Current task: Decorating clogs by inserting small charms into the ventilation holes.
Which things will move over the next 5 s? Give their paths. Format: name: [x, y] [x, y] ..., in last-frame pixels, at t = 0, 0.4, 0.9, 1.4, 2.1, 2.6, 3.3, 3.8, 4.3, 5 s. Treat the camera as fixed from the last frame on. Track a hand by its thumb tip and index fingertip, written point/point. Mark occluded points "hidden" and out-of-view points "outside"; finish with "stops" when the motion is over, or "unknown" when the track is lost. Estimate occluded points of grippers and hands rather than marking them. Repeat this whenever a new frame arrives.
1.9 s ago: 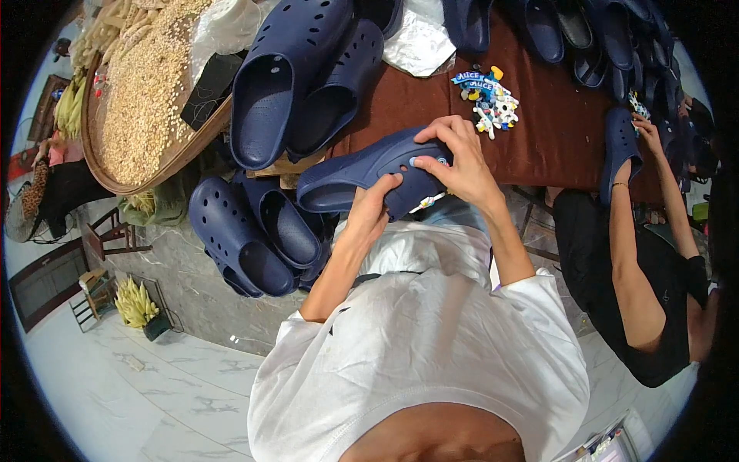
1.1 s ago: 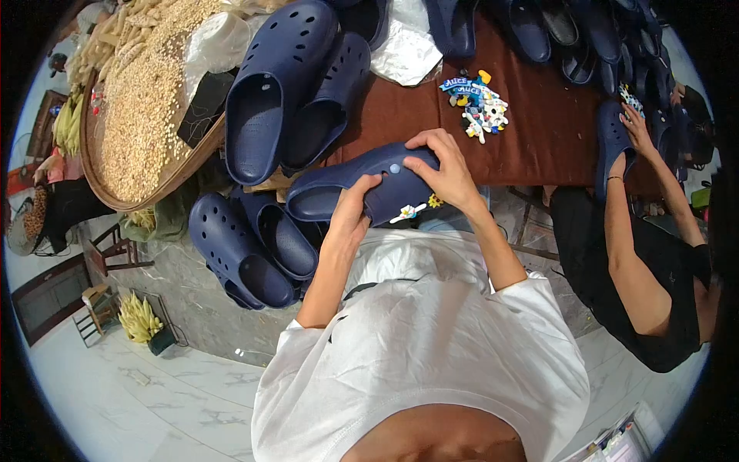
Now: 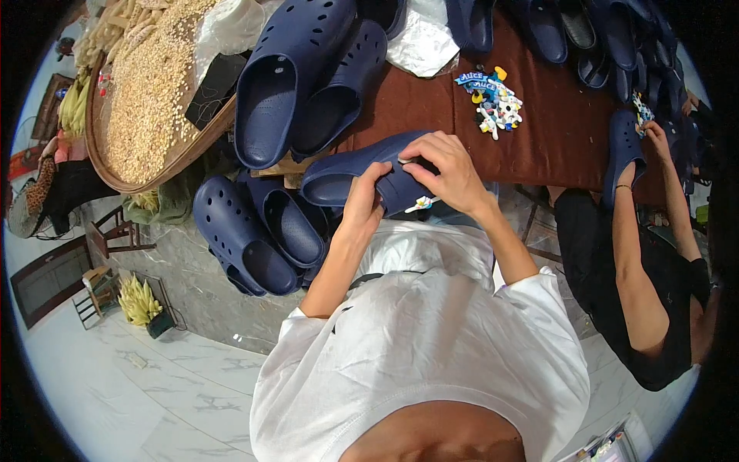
navy clog with sunflower charm: [379, 173] [374, 174] [377, 174] [382, 171] [390, 174] [379, 176] [388, 171] [389, 172] [394, 159] [417, 126]
small light blue round charm: hidden hidden hidden hidden [413, 159] [414, 158] [417, 160] [419, 162] [384, 138] [386, 116]
grey-green square charm: [402, 159] [401, 162] [400, 164] [399, 161] [402, 161] [404, 161] [406, 163] [409, 165] [376, 146] [383, 126]
small teal and pink charm: hidden hidden hidden hidden hidden [433, 130] [402, 170] [402, 175] [371, 156] [380, 139]
left hand: [386, 164]/[393, 163] [397, 160]/[399, 162] [401, 168]/[396, 158] [395, 163]/[398, 160] [377, 170]/[383, 169] [381, 171]/[384, 171] [396, 170]/[392, 171] [400, 167]/[401, 167] [364, 157]/[375, 150] [373, 143]/[393, 134]
right hand: [410, 167]/[411, 156] [412, 167]/[408, 159] [412, 170]/[407, 157] [410, 171]/[405, 158] [465, 90]/[472, 80] [441, 129]/[437, 124] [409, 170]/[412, 166] [431, 182]/[426, 175] [447, 178]/[445, 171] [392, 204]/[406, 170]

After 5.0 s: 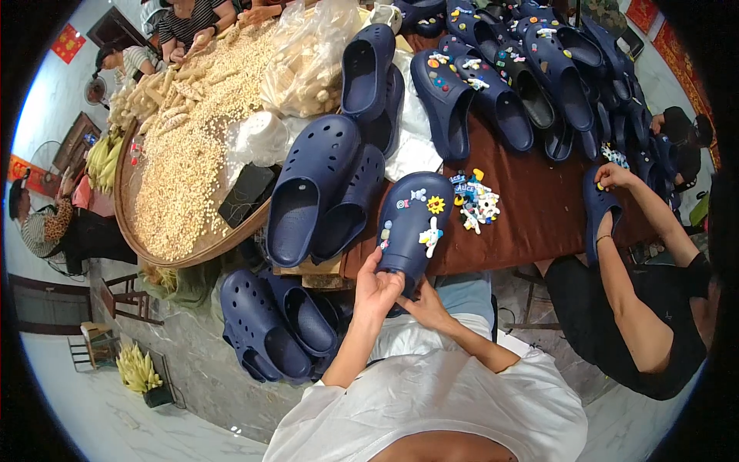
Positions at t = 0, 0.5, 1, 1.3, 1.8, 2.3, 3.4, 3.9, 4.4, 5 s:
navy clog with sunflower charm: [412, 231] [451, 141] [436, 55] [440, 52] [446, 51] [446, 51] hidden hidden hidden hidden
navy clog with Alice charm: [366, 69] [366, 69] [366, 69] [366, 69] [366, 69] [389, 68] [415, 247] [417, 244] [413, 248] [406, 262]
small light blue round charm: [388, 224] [426, 108] hidden hidden hidden hidden hidden hidden hidden hidden
grey-green square charm: [386, 233] [425, 115] hidden hidden hidden hidden hidden hidden hidden hidden
small teal and pink charm: [383, 244] [424, 121] hidden hidden hidden hidden hidden hidden hidden hidden
white long-eared dog charm: hidden hidden hidden hidden hidden hidden hidden [473, 220] [438, 230] [430, 253]
left hand: [378, 247]/[393, 239] [381, 245]/[383, 234] [387, 249]/[389, 238] [388, 249]/[389, 239] [390, 251]/[391, 240] [390, 249]/[392, 238] [407, 290]/[411, 278] [426, 251]/[427, 245] [420, 244]/[427, 245] [410, 268]/[413, 262]
right hand: [396, 299]/[407, 270] [456, 182]/[458, 170] [458, 68]/[452, 73] [467, 65]/[458, 72] [392, 92]/[405, 93] [409, 97]/[413, 100] [437, 284]/[443, 273] [468, 228]/[477, 218] [436, 239]/[444, 222] [432, 255]/[435, 246]

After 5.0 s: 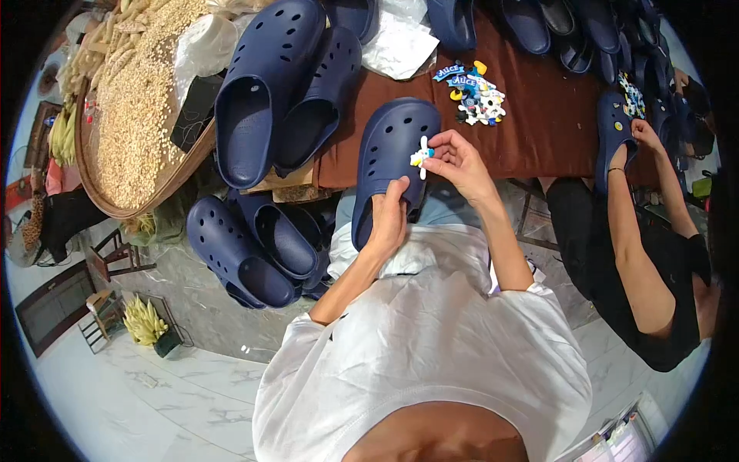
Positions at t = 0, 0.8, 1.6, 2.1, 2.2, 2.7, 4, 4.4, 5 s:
navy clog with Alice charm: [393, 167] [391, 168] [392, 165] [380, 178] [379, 180] [373, 190] [373, 189] stops
white long-eared dog charm: [421, 157] [418, 164] [417, 159] [417, 168] [416, 170] [418, 180] [413, 189] [407, 184] [410, 182]
blue Alice banner charm: [448, 72] [448, 72] [446, 74] [436, 81] [423, 102] [410, 139] [410, 148] [409, 145] [411, 142]
left hand: [397, 175]/[400, 168] [411, 172]/[405, 161] [388, 163]/[394, 154] [388, 169]/[395, 162] [389, 170]/[396, 163] [395, 179]/[401, 171] [388, 184]/[392, 178] [376, 178]/[382, 172] [379, 177]/[382, 170]
right hand: [424, 160]/[427, 149] [422, 164]/[438, 141] [451, 85]/[448, 75] [444, 88]/[443, 80] [432, 111]/[432, 102] [420, 140]/[421, 127] [414, 148]/[416, 123] [446, 112]/[448, 98] [454, 99]/[458, 90]

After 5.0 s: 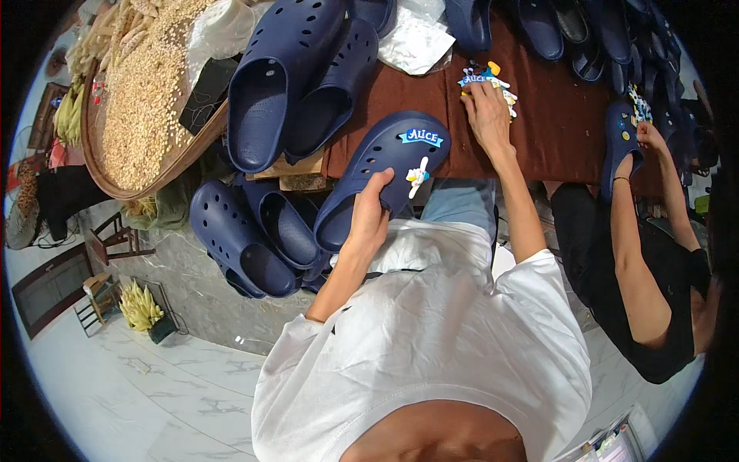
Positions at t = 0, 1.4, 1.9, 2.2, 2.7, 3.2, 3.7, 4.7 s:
white long-eared dog charm: [418, 177] [427, 189] [424, 197] [419, 203] [409, 170] [410, 165] [412, 165] [416, 169]
blue Alice banner charm: [421, 136] hidden [447, 168] [443, 177] [414, 132] [414, 126] [412, 125] [418, 129]
yellow ring charm: hidden [402, 147] [408, 152] [404, 156] [368, 141] stops
small teal and pink charm: hidden hidden hidden hidden hidden [479, 114] [429, 139] [431, 143]
left hand: [388, 170]/[391, 164] [416, 184]/[411, 159] [413, 189]/[407, 163] [409, 190]/[406, 170] [382, 164]/[384, 153] [382, 157]/[384, 144] [385, 160]/[389, 148] [393, 166]/[392, 152]
right hand: [465, 98]/[469, 89] [409, 149]/[405, 140] [411, 154]/[402, 132] [404, 157]/[402, 140] [472, 113]/[475, 105] [477, 118]/[481, 112] [435, 142]/[434, 136] [433, 143]/[442, 119]

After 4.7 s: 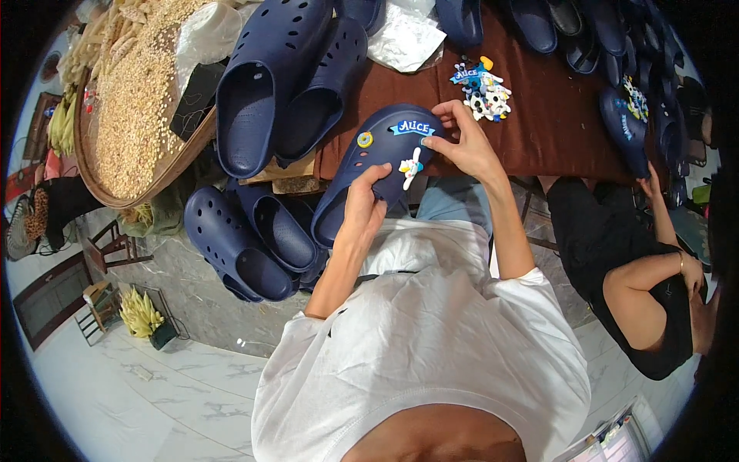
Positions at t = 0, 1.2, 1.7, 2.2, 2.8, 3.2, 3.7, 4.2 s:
navy clog with Alice charm: [378, 170] [374, 168] [377, 167] [381, 167] [370, 171] [371, 167] [373, 157] [371, 155]
blue Alice banner charm: [412, 127] [405, 125] [405, 125] [418, 130] [421, 129] [442, 138] [436, 139] [436, 140]
yellow ring charm: [365, 139] [360, 138] [359, 140] [370, 140] [382, 138] [394, 139] [389, 142] [387, 136]
small bright blue charm: hidden hidden hidden hidden [418, 143] [389, 159] [388, 156] [385, 152]
left hand: [388, 165]/[386, 151] [379, 161]/[382, 149] [370, 163]/[372, 152] [384, 170]/[382, 157] [386, 170]/[392, 157] [384, 168]/[389, 155] [384, 160]/[381, 149] [373, 151]/[375, 145]
right hand: [428, 141]/[437, 116] [424, 142]/[431, 130] [463, 127]/[463, 120] [464, 114]/[473, 110] [429, 139]/[422, 134] [396, 156]/[400, 150] [399, 162]/[400, 156] [407, 171]/[404, 161]

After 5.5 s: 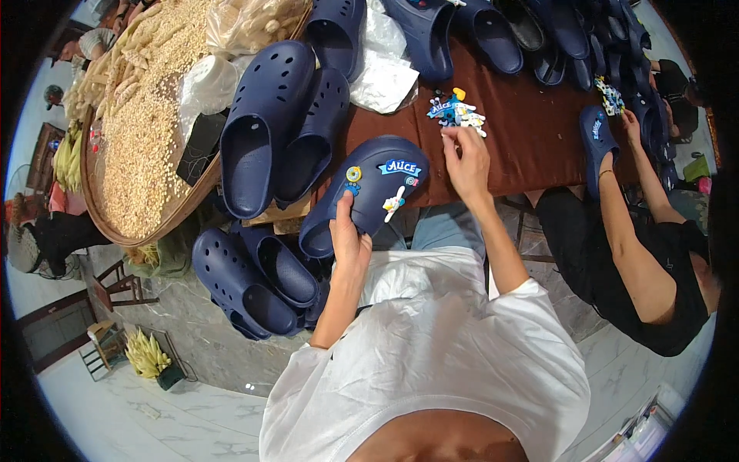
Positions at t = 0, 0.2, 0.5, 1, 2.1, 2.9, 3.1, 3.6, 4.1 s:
navy clog with Alice charm: [365, 193] [366, 194] [364, 197] [362, 199] [363, 199] [361, 193] [362, 193] [380, 180] [394, 134]
white long-eared dog charm: [395, 203] [396, 204] [399, 208] [405, 210] hidden hidden hidden [412, 188] [414, 130]
blue Alice banner charm: [401, 167] [405, 169] [409, 172] [418, 176] [422, 178] [420, 169] [421, 174] [414, 150] [402, 86]
yellow ring charm: [353, 173] [357, 175] [362, 177] [376, 178] [387, 183] [383, 174] [381, 177] [368, 162] [362, 119]
small teal and pink charm: [412, 181] [414, 182] [418, 186] [424, 190] hidden hidden hidden [426, 163] [421, 96]
small bright blue charm: [352, 188] [355, 189] [360, 194] [373, 194] [383, 198] [379, 189] [377, 192] [367, 178] [362, 134]
pale blue round charm: hidden hidden hidden [435, 135] [378, 209] [375, 201] [372, 202] [364, 188] hidden
left hand: [347, 191]/[352, 186] [345, 197]/[353, 189] [346, 203]/[360, 194] [360, 205]/[366, 198] [379, 210]/[376, 199] [377, 208]/[376, 198] [381, 205]/[373, 194] [366, 187]/[366, 177] [354, 144]/[371, 137]
right hand: [445, 141]/[446, 135] [443, 128]/[449, 118] [443, 126]/[448, 117] [436, 136]/[439, 135] [390, 213]/[387, 206] [394, 205]/[390, 196] [394, 205]/[388, 198] [421, 209]/[427, 201] [377, 223]/[397, 186]

